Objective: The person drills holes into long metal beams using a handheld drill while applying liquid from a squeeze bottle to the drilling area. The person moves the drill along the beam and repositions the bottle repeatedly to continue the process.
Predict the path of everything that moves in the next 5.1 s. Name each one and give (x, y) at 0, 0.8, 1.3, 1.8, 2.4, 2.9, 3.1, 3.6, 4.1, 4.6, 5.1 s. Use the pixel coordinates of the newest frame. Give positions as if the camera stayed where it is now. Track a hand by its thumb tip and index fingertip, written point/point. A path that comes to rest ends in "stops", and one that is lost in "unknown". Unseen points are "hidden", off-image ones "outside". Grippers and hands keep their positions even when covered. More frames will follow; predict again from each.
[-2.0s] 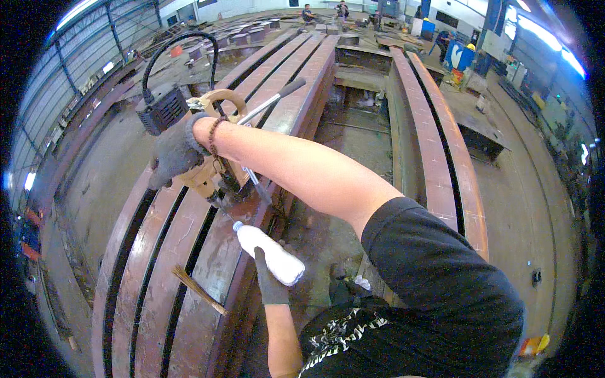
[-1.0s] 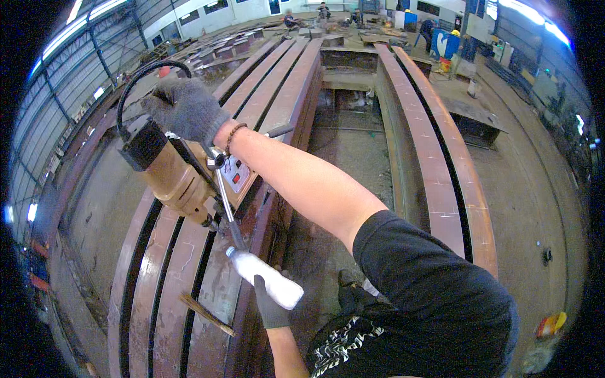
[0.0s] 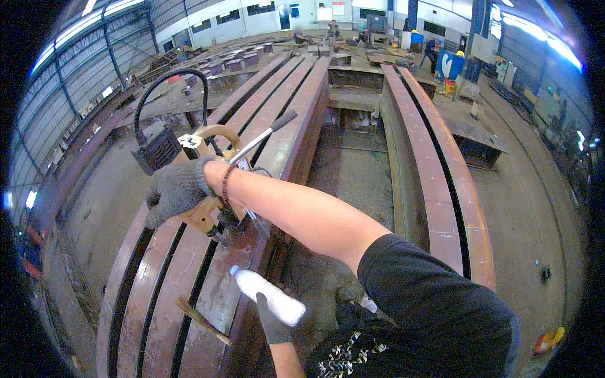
white plastic squeeze bottle: (269, 296) (272, 291) (276, 289) (272, 290) (279, 280) (280, 283) stops
tan magnetic drill with feed handle: (197, 172) (200, 180) (196, 183) (192, 188) (200, 192) (195, 217) (198, 213) (201, 210) (208, 189) stops
left hand: (254, 295)/(275, 288) (257, 290)/(275, 284) (260, 292)/(278, 284) (257, 289)/(275, 281) (266, 277)/(281, 270) (266, 278)/(279, 267) (266, 280)/(279, 269) stops
right hand: (152, 227)/(161, 211) (162, 236)/(163, 220) (157, 238)/(161, 217) (154, 243)/(163, 224) (165, 233)/(169, 210) (162, 238)/(175, 206) (161, 233)/(176, 204) (152, 227)/(163, 205) (169, 236)/(180, 220) (167, 231)/(181, 216) (168, 229)/(176, 214)

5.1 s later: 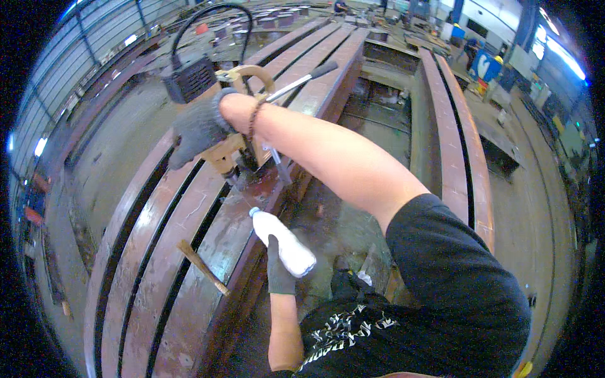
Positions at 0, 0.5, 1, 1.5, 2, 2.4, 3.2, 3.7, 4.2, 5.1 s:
tan magnetic drill with feed handle: (225, 123) (212, 142) (222, 128) (221, 127) (222, 127) (222, 128) (220, 141) (217, 141) (217, 143) (220, 124)
right hand: (175, 166)/(187, 152) (175, 177)/(188, 155) (176, 171)/(187, 153) (176, 177)/(189, 155) (177, 180)/(191, 157) (177, 180)/(192, 157) (177, 180)/(193, 158) (180, 179)/(192, 155) (176, 184)/(190, 160) (179, 184)/(191, 165)

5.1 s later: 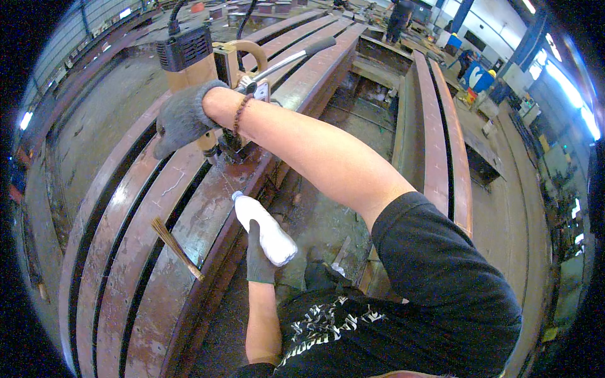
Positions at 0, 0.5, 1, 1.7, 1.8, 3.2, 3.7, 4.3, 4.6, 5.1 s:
tan magnetic drill with feed handle: (210, 94) (211, 94) (207, 109) (203, 106) (203, 105) (213, 94) (212, 93) (213, 93) (204, 97) (213, 96)
right hand: (160, 156)/(174, 136) (161, 159)/(177, 139) (161, 160)/(178, 138) (162, 164)/(180, 140) (162, 164)/(179, 139) (161, 168)/(180, 145) (160, 171)/(178, 148) (152, 159)/(169, 143) (155, 164)/(172, 144) (156, 168)/(172, 147)

